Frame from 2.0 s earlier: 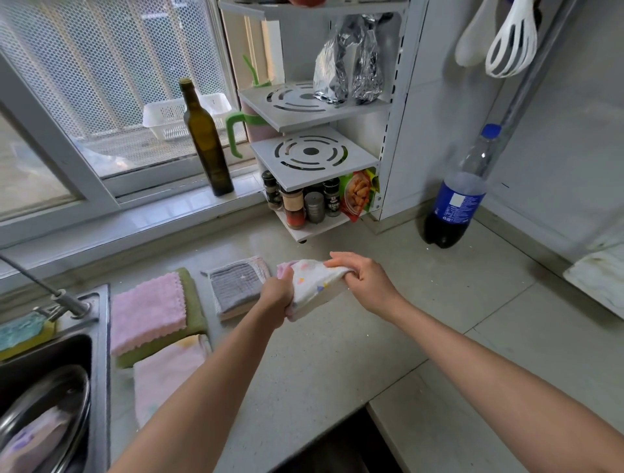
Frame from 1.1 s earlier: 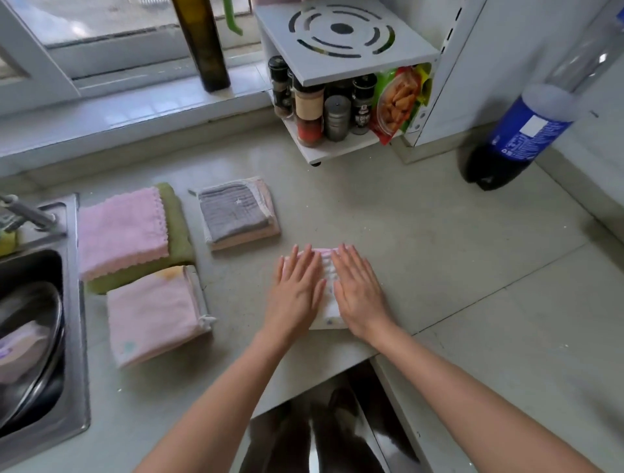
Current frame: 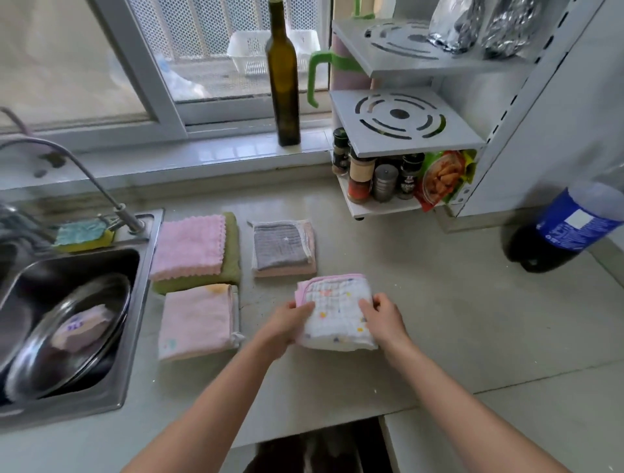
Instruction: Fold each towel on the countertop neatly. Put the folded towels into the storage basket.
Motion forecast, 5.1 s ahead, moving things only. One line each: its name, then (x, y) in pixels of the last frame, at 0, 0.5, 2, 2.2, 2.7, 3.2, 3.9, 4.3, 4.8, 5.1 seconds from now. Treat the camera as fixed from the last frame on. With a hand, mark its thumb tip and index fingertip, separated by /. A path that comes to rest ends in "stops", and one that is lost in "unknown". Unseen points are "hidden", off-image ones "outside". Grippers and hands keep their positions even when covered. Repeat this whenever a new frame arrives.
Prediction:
white dotted towel with pink trim: (335, 312) (283, 231) (206, 240) (104, 300) outside hidden hidden hidden hidden hidden
left hand: (312, 304)/(313, 308) (254, 222)/(248, 220) (163, 220)/(175, 233) (19, 304)/(43, 312) unknown
right hand: (361, 302)/(366, 308) (298, 223)/(303, 219) (204, 213)/(211, 223) (81, 272)/(92, 275) unknown

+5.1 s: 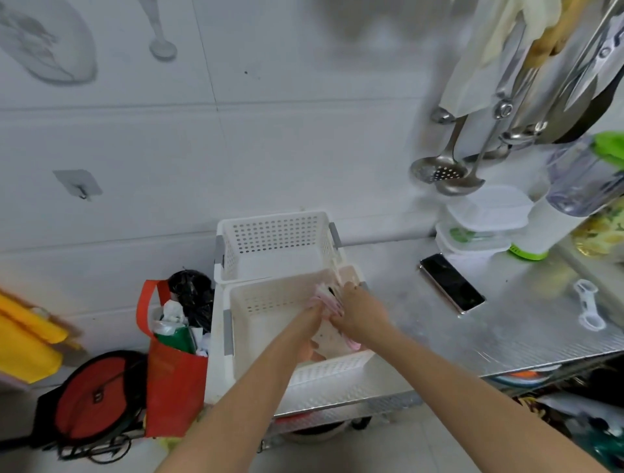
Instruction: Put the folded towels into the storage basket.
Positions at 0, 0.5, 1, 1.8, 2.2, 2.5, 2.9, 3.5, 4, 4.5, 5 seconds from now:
white dotted towel with pink trim: (331, 324) (337, 323) (324, 303) (324, 303) (324, 303) (324, 303) (324, 303) (324, 303) (324, 303) (324, 303) (332, 313)
pale pink and mint folded towel stack: outside outside outside outside outside outside outside outside outside (437, 326) (416, 287)
left hand: (327, 304)/(337, 319) (342, 295)/(348, 311) (470, 287)/(463, 293) outside outside outside outside outside outside (366, 331)/(367, 337) (338, 315)/(341, 325)
right hand: (329, 310)/(345, 295) (343, 307)/(349, 291) (546, 346)/(540, 342) outside unknown

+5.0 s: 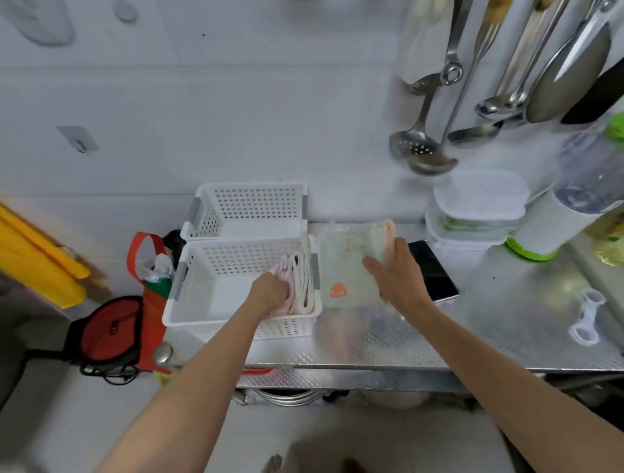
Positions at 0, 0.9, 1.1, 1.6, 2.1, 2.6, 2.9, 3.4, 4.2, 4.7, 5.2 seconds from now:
white dotted towel with pink trim: (284, 281) (271, 293) (271, 293) (271, 293) (275, 295) (281, 293) (293, 295) (303, 285) (302, 280) stops
gray and peach folded towel stack: (304, 283) (304, 283) (304, 283) (304, 283) (304, 283) (304, 283) (304, 283) (311, 283) (317, 280) stops
pale pink and mint folded towel stack: (355, 263) (266, 235) (232, 261) (232, 290) (236, 291) (237, 292) (261, 289) (284, 285) (281, 278) stops
left hand: (283, 282)/(282, 290) (219, 247)/(229, 251) (197, 241)/(203, 244) (228, 263)/(245, 279) (245, 276)/(246, 290) (245, 278)/(247, 294) (270, 264)/(272, 284) (280, 270)/(296, 285) (289, 235)/(290, 247) outside unknown
right hand: (366, 257)/(382, 251) (280, 222)/(297, 218) (236, 246)/(260, 234) (227, 277)/(236, 278) (296, 269)/(266, 274) (299, 276)/(297, 284) (301, 284)/(286, 286) (311, 266)/(332, 250) (387, 278)/(378, 281) outside unknown

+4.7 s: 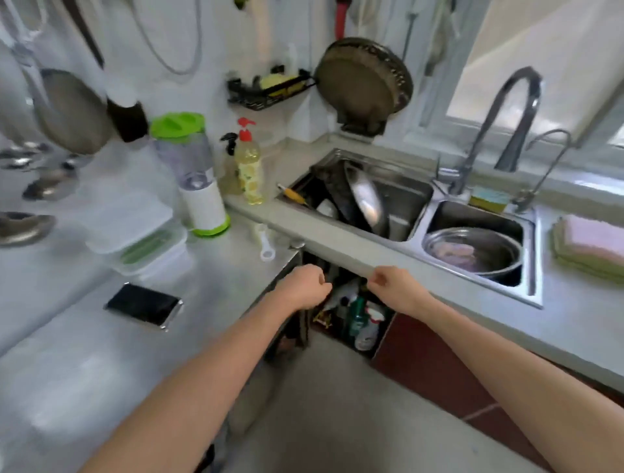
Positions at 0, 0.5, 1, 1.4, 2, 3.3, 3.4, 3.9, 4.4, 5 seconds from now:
pink and olive green folded towel stack: (591, 245) (591, 245) (591, 245) (603, 252) (592, 235) outside outside outside outside outside
left hand: (331, 284)/(322, 292) (561, 248)/(552, 256) (614, 222)/(578, 217) (600, 227)/(558, 232) (588, 216)/(571, 226) outside outside outside outside outside
right hand: (369, 283)/(373, 292) outside outside outside (614, 219)/(602, 223) outside outside outside outside outside

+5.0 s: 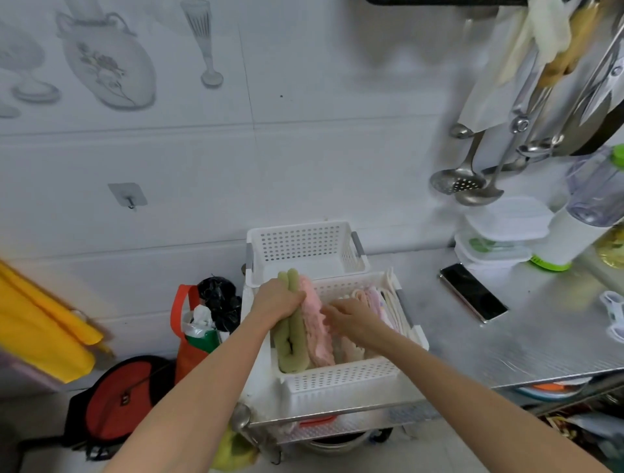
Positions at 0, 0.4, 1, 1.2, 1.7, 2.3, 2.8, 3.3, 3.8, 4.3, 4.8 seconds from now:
pale pink and mint folded towel stack: (351, 346) (346, 330) (356, 330) (361, 317) stops
pink and olive green folded towel stack: (301, 325) (309, 329) (323, 326) (322, 326) (318, 321) stops
dark gray folded towel: outside outside outside outside outside outside outside outside outside outside (51, 467)
left hand: (301, 290)/(288, 297) (319, 293)/(302, 303) (335, 294)/(310, 291) (337, 302)/(317, 289) (105, 388)/(101, 393) outside outside outside outside outside outside
right hand: (323, 306)/(321, 321) (342, 317)/(359, 297) (357, 303)/(361, 308) (357, 294)/(356, 293) (180, 343)/(182, 345) outside outside outside outside outside outside/(36, 442)

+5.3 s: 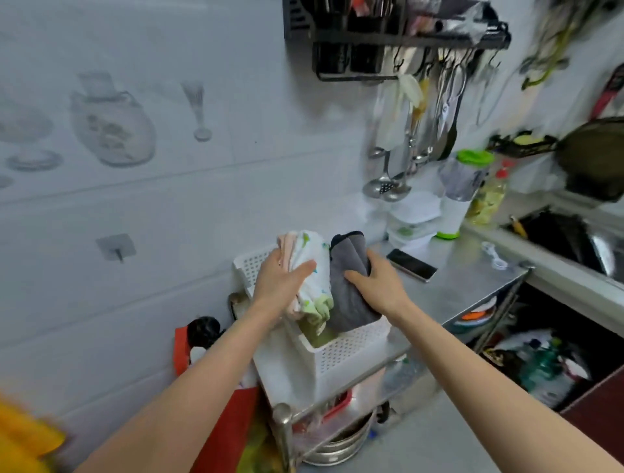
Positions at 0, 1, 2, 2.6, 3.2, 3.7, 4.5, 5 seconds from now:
white green-trimmed and peach towel stack: (306, 276) (276, 249) (290, 256) (305, 258) (312, 251) (312, 253) hidden hidden
dark gray folded towel: (351, 280) (305, 251) (315, 255) (322, 252) (326, 246) (328, 226) hidden hidden
left hand: (314, 261)/(300, 253) (271, 241)/(257, 245) (283, 252)/(261, 249) (286, 240)/(286, 264) (304, 243)/(297, 256) (238, 277)/(221, 279) unknown
right hand: (347, 272)/(354, 269) (306, 241)/(310, 239) (319, 248)/(314, 231) (318, 245)/(323, 247) (323, 230)/(326, 236) (253, 241)/(255, 246) unknown

